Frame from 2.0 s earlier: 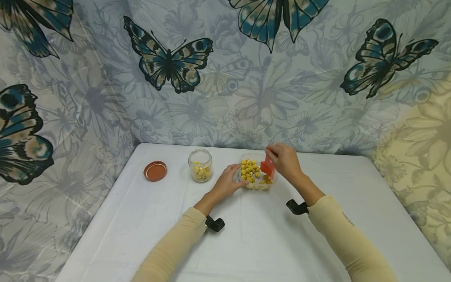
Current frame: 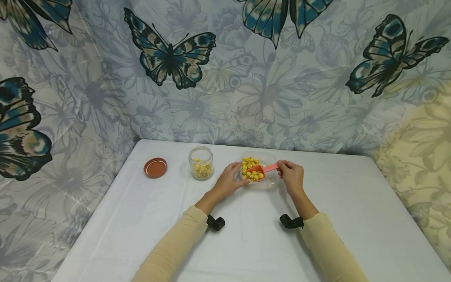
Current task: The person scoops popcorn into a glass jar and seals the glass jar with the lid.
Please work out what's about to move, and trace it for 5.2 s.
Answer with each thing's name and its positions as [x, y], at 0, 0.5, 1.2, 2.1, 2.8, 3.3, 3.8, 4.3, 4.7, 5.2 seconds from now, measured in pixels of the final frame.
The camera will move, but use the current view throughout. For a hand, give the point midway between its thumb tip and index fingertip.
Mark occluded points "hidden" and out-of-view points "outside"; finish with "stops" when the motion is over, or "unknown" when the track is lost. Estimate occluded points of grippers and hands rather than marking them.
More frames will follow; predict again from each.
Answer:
pink plastic scoop: [261, 170] [261, 170] [263, 170] [268, 168] [267, 168] [267, 167] [266, 165] [265, 163] [263, 160] [260, 156]
right hand: [284, 162] [286, 162] [288, 162] [297, 162] [297, 161] [296, 158] [295, 156] [294, 154] [292, 152] [290, 149]

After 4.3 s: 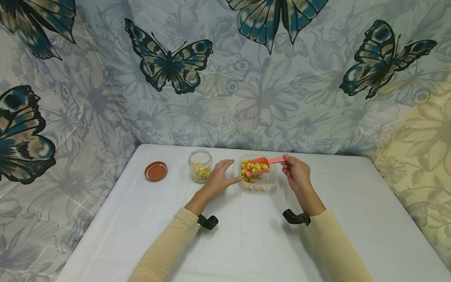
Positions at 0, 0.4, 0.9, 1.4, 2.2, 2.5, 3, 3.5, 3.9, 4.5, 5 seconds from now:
pink plastic scoop: [263, 164] [260, 162] [258, 158] [254, 155] [242, 152] [236, 151] [228, 150] [225, 151] [223, 151] [219, 148] [219, 147]
right hand: [291, 155] [289, 153] [286, 150] [282, 147] [271, 143] [265, 143] [256, 143] [252, 144] [249, 142] [242, 136] [239, 133]

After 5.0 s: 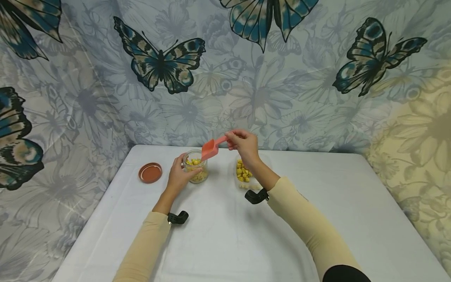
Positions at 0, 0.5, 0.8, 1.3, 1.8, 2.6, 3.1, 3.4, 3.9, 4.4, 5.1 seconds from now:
pink plastic scoop: [213, 147] [215, 147] [215, 147] [217, 148] [222, 146] [232, 147] [239, 146] [243, 147] [251, 150] [258, 153] [263, 160]
left hand: [200, 161] [199, 161] [199, 161] [199, 161] [198, 161] [202, 155] [206, 153] [211, 154] [222, 159] [230, 162] [235, 167]
right hand: [233, 132] [238, 134] [239, 135] [241, 135] [248, 135] [259, 136] [267, 136] [272, 137] [280, 139] [285, 141] [287, 145]

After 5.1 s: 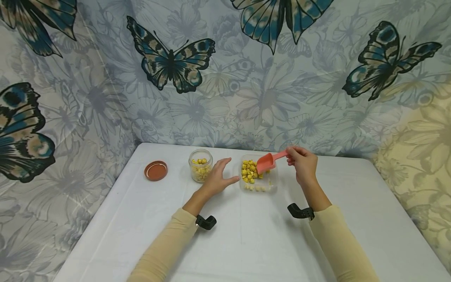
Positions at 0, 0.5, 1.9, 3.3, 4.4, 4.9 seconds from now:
pink plastic scoop: [269, 161] [274, 166] [261, 173] [267, 170] stops
left hand: [241, 168] [248, 172] [252, 173] unknown
right hand: [294, 147] [290, 150] [285, 164] [294, 165] stops

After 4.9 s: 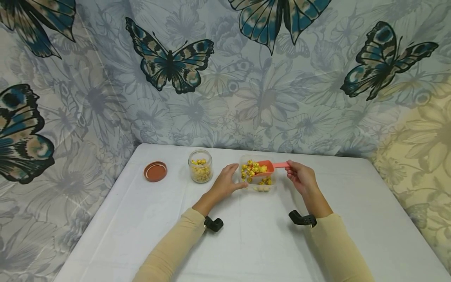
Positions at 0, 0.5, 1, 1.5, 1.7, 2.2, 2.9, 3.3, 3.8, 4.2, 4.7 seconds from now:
pink plastic scoop: [268, 168] [267, 165] [264, 162] [262, 160] [261, 159] [259, 156] [248, 151] [243, 149] [233, 148] [227, 151] [224, 151]
left hand: [250, 174] [246, 170] [243, 167] [241, 163] [241, 161] [239, 158] [226, 153] [219, 152] [211, 152] [207, 154] [205, 157]
right hand: [294, 162] [293, 159] [291, 156] [289, 154] [288, 153] [287, 150] [276, 144] [271, 143] [261, 142] [253, 144] [250, 143]

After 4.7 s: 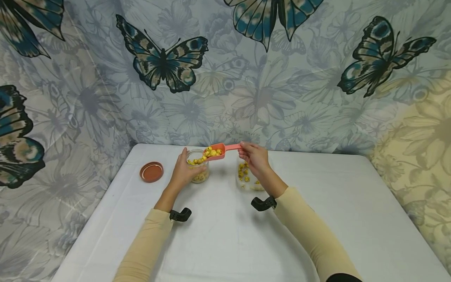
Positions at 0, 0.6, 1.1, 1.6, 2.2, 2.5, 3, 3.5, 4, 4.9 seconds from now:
pink plastic scoop: [220, 150] [215, 149] [217, 148] [222, 147] [222, 148] [224, 148] [227, 146] [232, 147] [238, 146] [250, 148]
right hand: [246, 142] [239, 136] [243, 136] [249, 138] [250, 139] [252, 138] [256, 136] [261, 135] [266, 134] [278, 133]

